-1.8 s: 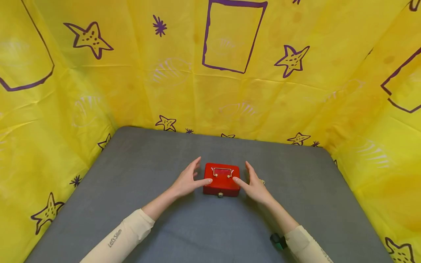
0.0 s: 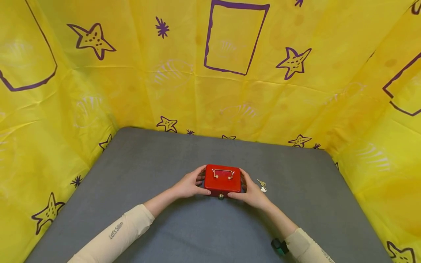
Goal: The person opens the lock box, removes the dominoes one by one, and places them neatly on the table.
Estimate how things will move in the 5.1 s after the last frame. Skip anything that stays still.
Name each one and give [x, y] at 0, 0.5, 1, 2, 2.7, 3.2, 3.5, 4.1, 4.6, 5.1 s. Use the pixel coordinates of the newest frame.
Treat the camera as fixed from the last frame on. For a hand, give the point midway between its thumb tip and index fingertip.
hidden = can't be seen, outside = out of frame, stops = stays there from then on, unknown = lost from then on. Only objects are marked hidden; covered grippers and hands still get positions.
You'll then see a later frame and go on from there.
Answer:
red metal lock box: [222, 181] [222, 181] [222, 179] [223, 174] [223, 173] [222, 173] [223, 172] [223, 172] hidden hidden
left hand: [207, 179] [207, 178] [206, 176] [207, 167] stops
right hand: [231, 182] [231, 182] [232, 179] [234, 170] [234, 168] [234, 171] [242, 175] [264, 177] [265, 184] [263, 186]

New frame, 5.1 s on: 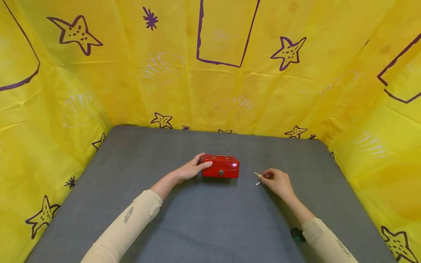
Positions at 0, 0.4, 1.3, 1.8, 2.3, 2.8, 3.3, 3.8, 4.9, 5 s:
small silver keys on a ring: [259, 178] [259, 178] [259, 178] [260, 178] [259, 178] [256, 174] [245, 176] [230, 180] [224, 178] [223, 178]
right hand: [261, 178] [260, 178] [260, 178] [261, 179] [261, 179] [256, 176] [244, 176] [230, 181] [224, 182] [224, 182]

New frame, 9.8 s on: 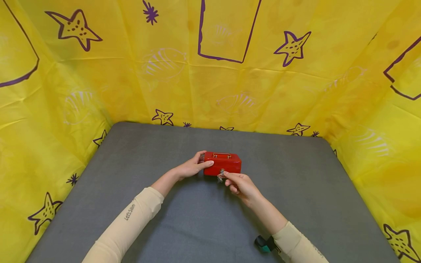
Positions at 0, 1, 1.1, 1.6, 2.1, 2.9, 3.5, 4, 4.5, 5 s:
red metal lock box: [222, 164] [222, 165] [222, 165] [222, 165] [221, 168] [221, 173] stops
small silver keys on a ring: [221, 175] [222, 176] [222, 176] [222, 176] [221, 182] [220, 191] stops
right hand: [220, 176] [237, 163] [235, 163] [232, 164] [232, 167] [231, 173] stops

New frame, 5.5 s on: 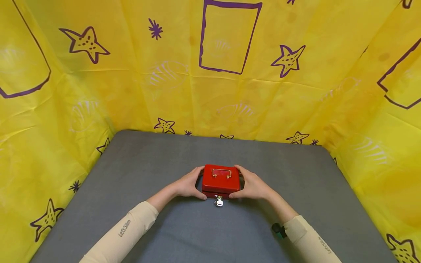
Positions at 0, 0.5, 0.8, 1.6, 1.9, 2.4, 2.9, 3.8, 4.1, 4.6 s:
right hand: [229, 181] [231, 176] [232, 173] [233, 163] [235, 163] [236, 161] [236, 161] [236, 162] [237, 164] [232, 170]

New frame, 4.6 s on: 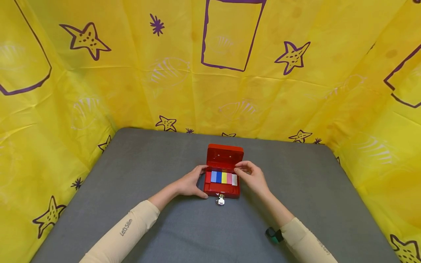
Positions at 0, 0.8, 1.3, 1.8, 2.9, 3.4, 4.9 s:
red domino: [209, 177] [209, 177] [209, 177] [209, 177] [208, 178] [208, 179] [220, 178]
right hand: [234, 169] [212, 178] [207, 178] [206, 181] [204, 182] [204, 182] [217, 179]

